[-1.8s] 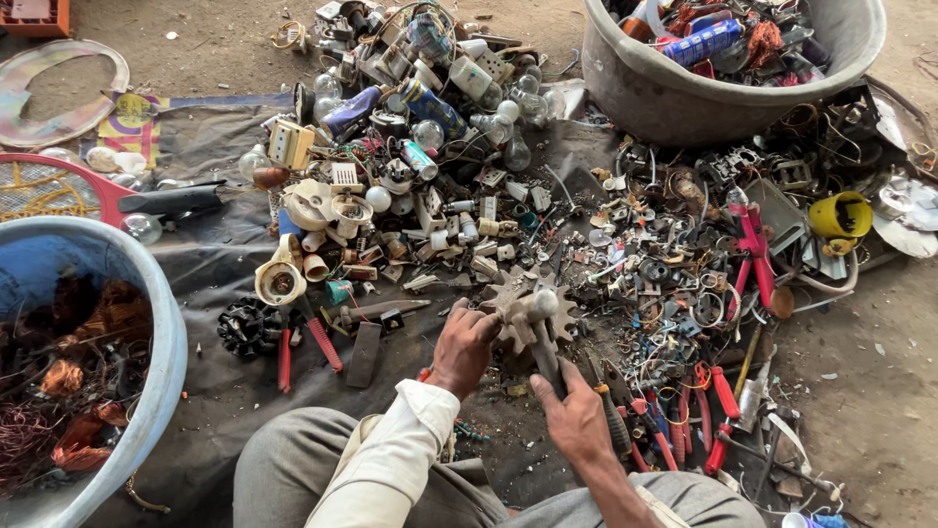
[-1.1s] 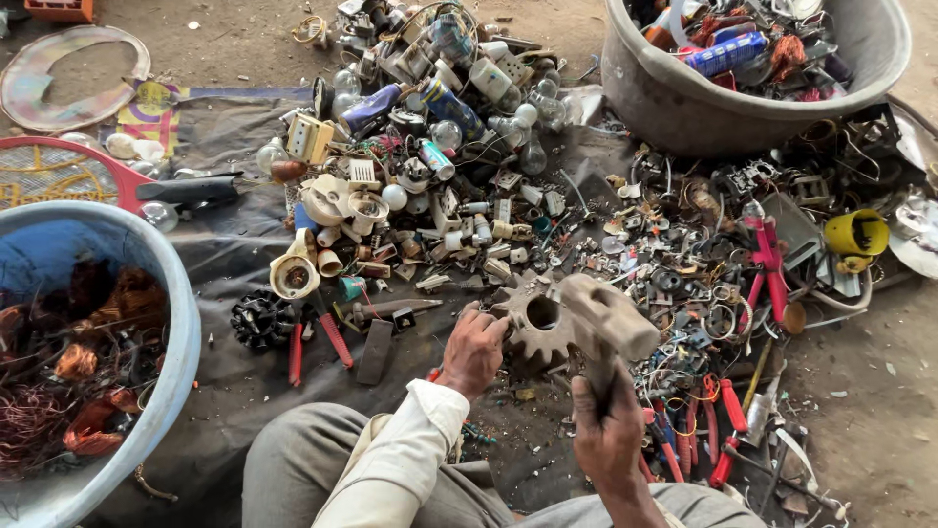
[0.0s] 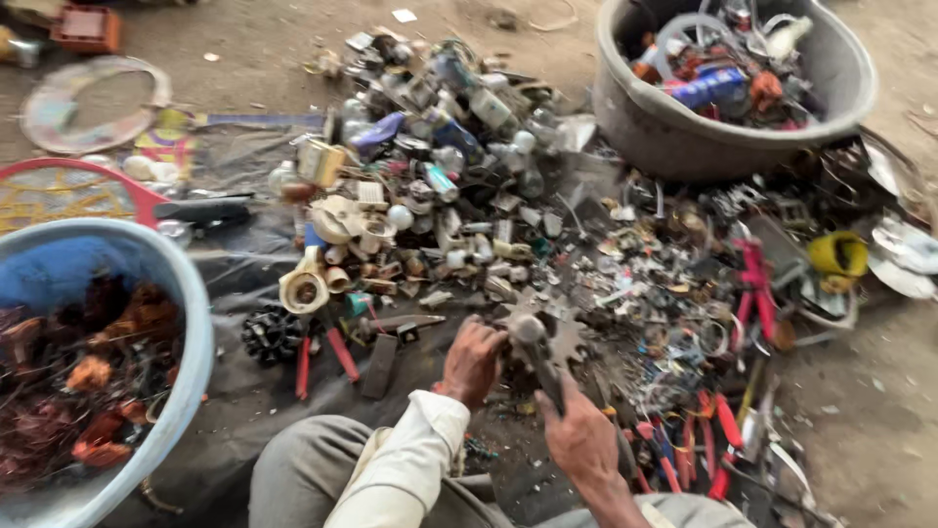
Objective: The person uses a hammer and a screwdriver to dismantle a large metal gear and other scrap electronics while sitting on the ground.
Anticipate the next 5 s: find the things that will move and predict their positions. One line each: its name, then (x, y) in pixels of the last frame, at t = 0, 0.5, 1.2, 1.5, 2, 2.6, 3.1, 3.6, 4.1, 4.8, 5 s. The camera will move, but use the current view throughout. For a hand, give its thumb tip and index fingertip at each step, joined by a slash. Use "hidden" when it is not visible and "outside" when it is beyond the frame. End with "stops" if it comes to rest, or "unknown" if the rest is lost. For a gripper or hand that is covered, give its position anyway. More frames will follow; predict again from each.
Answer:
metal-handled hammer: (544, 370) (547, 429) (519, 442) (519, 442) (519, 442) (519, 442) (519, 442) (517, 439) (559, 397) (567, 363) (558, 362)
small round metal part: (496, 318) (490, 304) (507, 302) (510, 301) (481, 300) (519, 314) (536, 360) (514, 330) (520, 315) stops
left hand: (499, 348)/(508, 335) (489, 316)/(485, 304) (501, 316)/(506, 302) (508, 312)/(513, 300) (482, 304)/(485, 300) (516, 316)/(515, 301) (533, 357)/(540, 351) (507, 327)/(511, 325) (508, 310)/(513, 303) (513, 318)/(519, 314) (515, 317)/(521, 314)
right hand: (538, 391)/(562, 362) (529, 442)/(538, 441) (654, 324)/(655, 322) (660, 335)/(668, 337) (545, 349)/(543, 340) (496, 347)/(504, 314) (540, 378)/(548, 350) (490, 426)/(511, 409) (546, 422)/(563, 395) (557, 362)/(555, 369) (550, 358)/(548, 365)

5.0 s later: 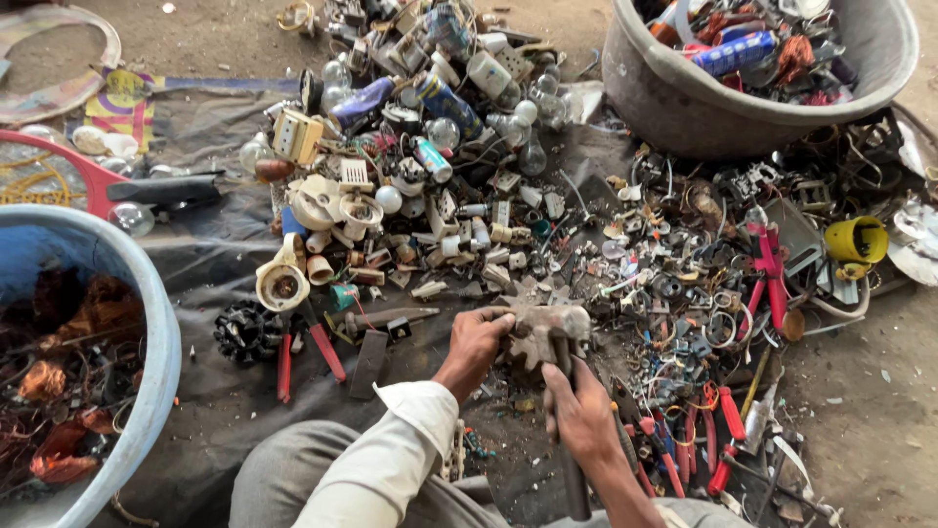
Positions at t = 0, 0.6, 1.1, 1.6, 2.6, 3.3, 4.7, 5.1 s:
metal-handled hammer: (560, 375) (627, 407) (628, 434) (564, 386) (666, 446) (565, 385) (576, 386) (558, 374)
left hand: (512, 319)/(519, 316) (514, 319)/(520, 315) (518, 321)/(523, 317) (517, 324)/(524, 323) (512, 324)/(518, 320) (510, 321)/(516, 319) (508, 335)/(517, 314) (523, 341)/(522, 311)
right hand: (550, 368)/(547, 374) (589, 398)/(575, 398) (574, 412)/(572, 405) (551, 382)/(552, 392) (636, 419)/(602, 395) (562, 381)/(548, 389) (566, 383)/(559, 394) (544, 374)/(543, 380)

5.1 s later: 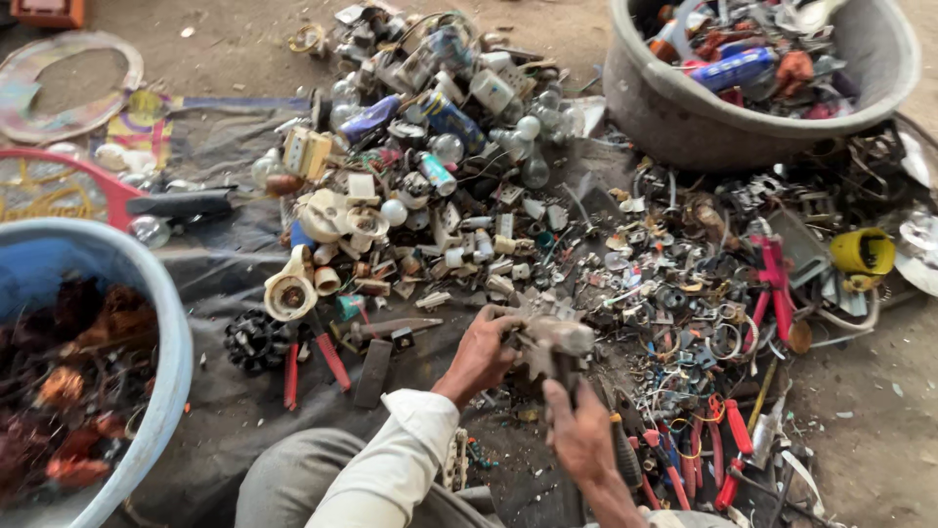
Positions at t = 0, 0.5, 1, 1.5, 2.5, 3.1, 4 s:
metal-handled hammer: (566, 381) (588, 388) (634, 385) (595, 384) (565, 389) (586, 389) (590, 384)
small round metal part: (516, 324) (521, 328) (526, 327) (513, 333) (512, 339) stops
left hand: (531, 349)/(531, 319) (524, 352)/(530, 318) (526, 351)/(533, 322) (525, 352)/(517, 318) (519, 347)/(515, 336) (510, 342)/(509, 334) (516, 352)/(509, 344)
right hand: (552, 381)/(551, 388) (573, 386)/(575, 391) (612, 400)/(605, 392) (586, 380)/(577, 392) (556, 377)/(549, 396) (576, 389)/(569, 402) (580, 386)/(577, 395)

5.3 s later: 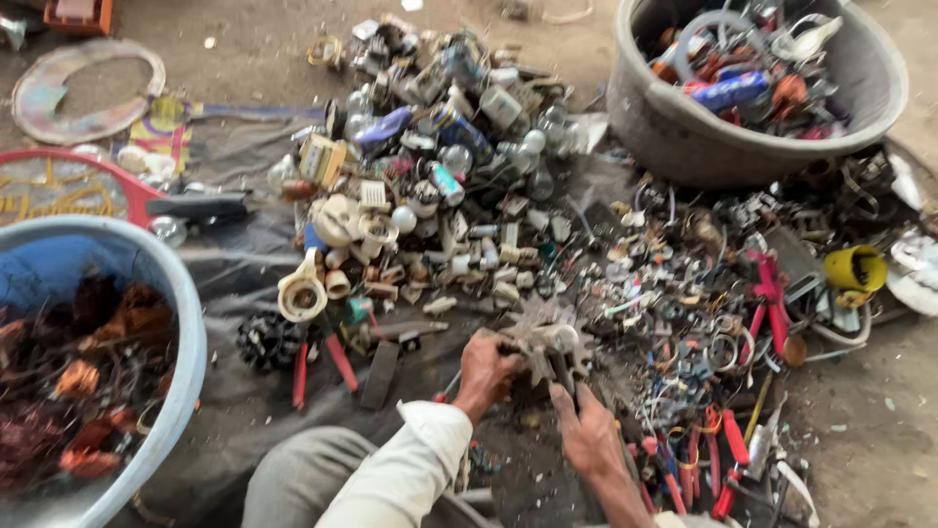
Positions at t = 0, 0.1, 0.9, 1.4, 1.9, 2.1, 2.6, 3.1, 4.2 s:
metal-handled hammer: (566, 381) (581, 377) (568, 385) (569, 393) (583, 397) (617, 414) (600, 404) (587, 388) (557, 386)
right hand: (557, 389)/(565, 405) (574, 386)/(565, 392) (564, 390)/(577, 396) (562, 392)/(578, 394) (566, 390)/(583, 387) (590, 400)/(582, 418) (588, 412)/(583, 418) (579, 402)/(576, 409) (552, 389)/(563, 399)

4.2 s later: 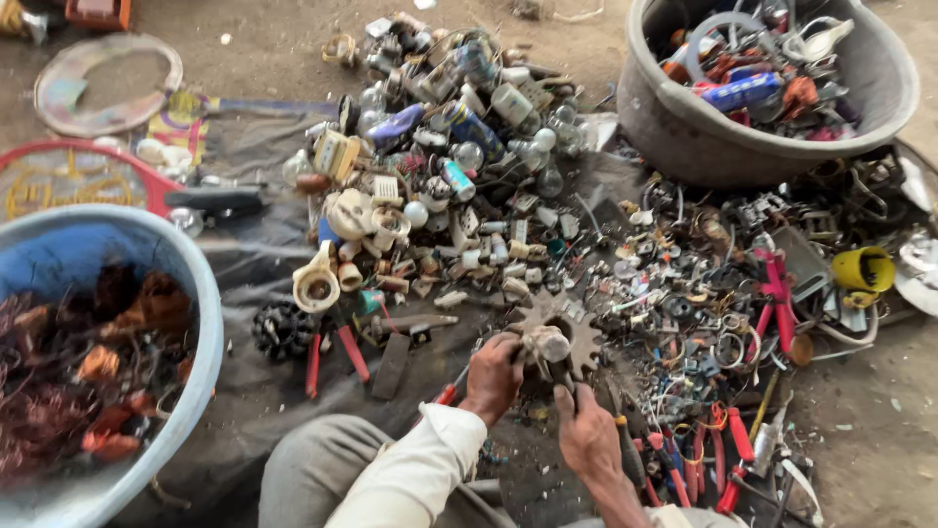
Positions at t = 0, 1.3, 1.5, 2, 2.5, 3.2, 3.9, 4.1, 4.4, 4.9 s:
metal-handled hammer: (564, 384) (576, 388) (597, 392) (577, 388) (590, 390) (590, 387) (584, 408) (578, 404) (573, 398) (569, 388)
small round metal part: (525, 348) (529, 342) (532, 343) (532, 349) (529, 343) (523, 329) (464, 296) (438, 297) (474, 321) (530, 357)
left hand: (523, 355)/(522, 347) (520, 335)/(527, 329) (521, 336)/(527, 331) (515, 338)/(525, 335) (535, 347)/(528, 328) (521, 332)/(530, 317) (459, 286)/(466, 278) (434, 286)/(441, 279) (449, 316)/(450, 314) (536, 363)/(533, 349)
right hand: (559, 388)/(570, 397) (568, 392)/(562, 407) (585, 398)/(592, 396) (568, 391)/(584, 396) (582, 390)/(575, 408) (589, 386)/(574, 403) (579, 386)/(573, 397) (573, 382)/(568, 396) (565, 389)/(558, 402) (547, 402)/(571, 403)

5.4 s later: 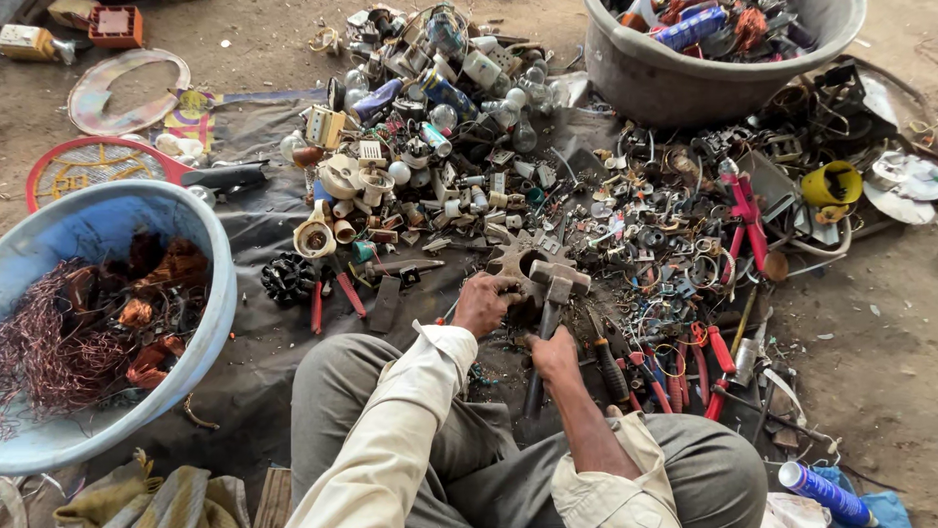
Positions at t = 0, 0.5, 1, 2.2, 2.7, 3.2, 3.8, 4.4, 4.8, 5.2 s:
metal-handled hammer: (547, 326) (544, 328) (539, 334) (549, 296) (610, 326) (615, 324) (558, 329) (543, 323) (715, 364) (573, 319)
small round metal part: (516, 290) (512, 296) (495, 294) (505, 295) (505, 296) (508, 298) (506, 301) hidden hidden hidden
left hand: (517, 297)/(516, 284) (500, 288)/(507, 293) (489, 288)/(491, 290) (506, 304)/(495, 285) (505, 305)/(493, 288) (508, 308)/(493, 291) (506, 310)/(491, 294) (470, 289)/(467, 284) (418, 254)/(418, 253) (410, 256)/(408, 249)
right hand: (527, 336)/(543, 336) (541, 321)/(572, 299) (516, 306)/(516, 281) (543, 321)/(566, 291) (577, 330)/(585, 323) (581, 329)/(596, 319) (549, 354)/(568, 327) (539, 346)/(551, 345) (627, 354)/(612, 334) (561, 329)/(577, 339)

